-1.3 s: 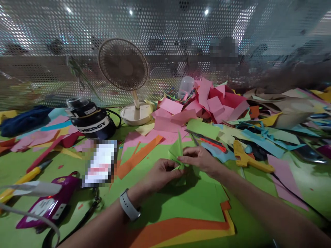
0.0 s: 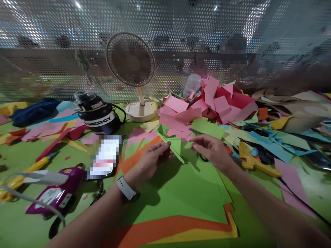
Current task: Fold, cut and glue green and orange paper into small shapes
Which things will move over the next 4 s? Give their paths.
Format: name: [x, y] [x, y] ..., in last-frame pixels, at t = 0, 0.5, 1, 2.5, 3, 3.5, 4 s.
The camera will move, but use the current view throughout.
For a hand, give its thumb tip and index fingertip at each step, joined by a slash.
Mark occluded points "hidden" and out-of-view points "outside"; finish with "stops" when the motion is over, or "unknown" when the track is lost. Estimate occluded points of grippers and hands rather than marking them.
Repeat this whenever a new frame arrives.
left hand: [173, 145]/[169, 149] [181, 153]/[178, 157] [180, 151]/[177, 153] [181, 152]/[179, 154] [180, 152]/[181, 154] [182, 155]/[182, 156] [181, 155]/[183, 159]
right hand: [190, 149]/[186, 144] [187, 162]/[175, 162] [183, 159]/[183, 163] [183, 154]/[186, 159] [183, 153]/[188, 159] stops

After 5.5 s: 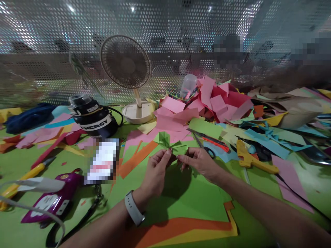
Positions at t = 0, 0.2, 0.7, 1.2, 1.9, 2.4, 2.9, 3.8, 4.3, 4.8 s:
small folded green paper: [171, 145] [172, 145] [172, 145] [176, 148] [177, 148] [175, 151] [175, 151] [177, 145] [176, 144] [174, 144]
left hand: [175, 151]/[173, 157] [176, 152]/[173, 158] [176, 151]/[175, 157] [178, 152]/[177, 162] [182, 158]/[186, 168] [183, 164]/[186, 170] [183, 165]/[185, 173] [184, 158]/[188, 169] stops
right hand: [176, 157]/[179, 162] [177, 157]/[178, 162] [185, 147]/[182, 163] [179, 159]/[186, 165] [179, 155]/[185, 162] [179, 160]/[184, 163] [179, 160]/[183, 162] [180, 159]/[186, 162] [180, 156]/[186, 162] [180, 155]/[188, 160]

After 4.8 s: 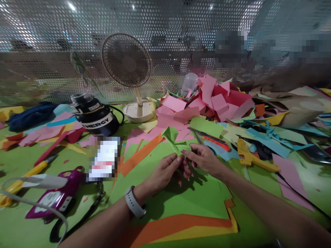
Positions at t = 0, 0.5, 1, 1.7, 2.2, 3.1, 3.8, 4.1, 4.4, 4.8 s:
small folded green paper: [175, 142] [175, 143] [176, 143] [174, 144] [174, 144] [173, 145] [173, 140] [174, 141] [176, 143] [178, 151]
left hand: [186, 158]/[188, 166] [178, 149]/[176, 157] [181, 152]/[178, 155] [181, 152]/[177, 159] [182, 153]/[176, 159] [182, 153]/[175, 160] [179, 152]/[174, 157] [180, 155]/[174, 159] [180, 157]/[174, 159] [178, 162]/[172, 163]
right hand: [181, 153]/[189, 159] [180, 156]/[189, 160] [178, 161]/[181, 161] [178, 159]/[182, 162] [178, 160]/[183, 161] [184, 154]/[183, 163] [192, 141]/[199, 150] [211, 116]/[207, 132] [188, 140]/[196, 147] [177, 158]/[185, 160]

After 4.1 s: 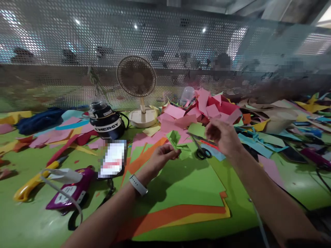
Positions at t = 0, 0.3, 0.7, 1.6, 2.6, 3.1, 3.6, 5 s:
small folded green paper: [177, 141] [178, 142] [180, 149] [187, 141] [188, 156] [187, 156] [189, 156] [198, 151]
left hand: [182, 152]/[177, 156] [182, 154]/[177, 157] [181, 157]/[175, 160] [184, 154]/[181, 162] [182, 158]/[173, 162] [180, 158]/[176, 156] [179, 155]/[179, 152] [186, 149]/[187, 143]
right hand: [205, 120]/[203, 133] [187, 141]/[194, 147] [180, 155]/[186, 158] [183, 149]/[186, 151] [254, 115]/[246, 130] [323, 75]/[309, 92] [204, 136]/[205, 139] [204, 155]/[200, 162]

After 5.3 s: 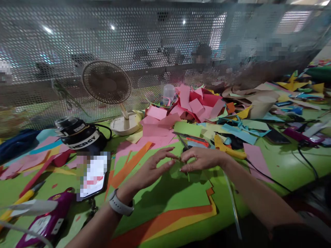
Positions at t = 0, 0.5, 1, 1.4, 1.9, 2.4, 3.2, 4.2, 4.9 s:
small folded green paper: [181, 163] [165, 158] [165, 158] [165, 158] [163, 161] [160, 158] [149, 164] [147, 168] [146, 168]
yellow hot glue gun: [225, 147] [225, 147] [225, 147] [223, 146] [217, 140] [177, 143] [171, 159] [169, 162] [170, 163]
left hand: [173, 161]/[176, 160] [159, 160]/[158, 162] [155, 164]/[157, 160] [157, 167]/[155, 168] [158, 169]/[153, 168] [153, 171]/[155, 164] [150, 170]/[152, 167] [149, 165]/[151, 168] [148, 166]/[151, 170]
right hand: [181, 172]/[188, 173] [183, 142]/[179, 141] [235, 155]/[227, 146] [230, 153]/[226, 144] [212, 147]/[214, 151] [175, 154]/[176, 153] [169, 170]/[169, 164] [168, 174]/[169, 169] [168, 174]/[177, 171]

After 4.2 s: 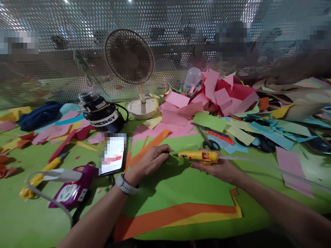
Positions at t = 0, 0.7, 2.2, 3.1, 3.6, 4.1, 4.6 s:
small folded green paper: [175, 158] [174, 159] [176, 159] [188, 163] [189, 162] [189, 162] [183, 166]
yellow hot glue gun: [199, 156] [198, 158] [198, 158] [237, 147] [254, 149] [252, 149] [252, 145]
right hand: [191, 167]/[190, 161] [190, 167]/[198, 165] [191, 167]/[200, 165] [245, 155]/[234, 146] [263, 159]/[256, 150] [262, 158]/[254, 149] [201, 141]/[195, 142]

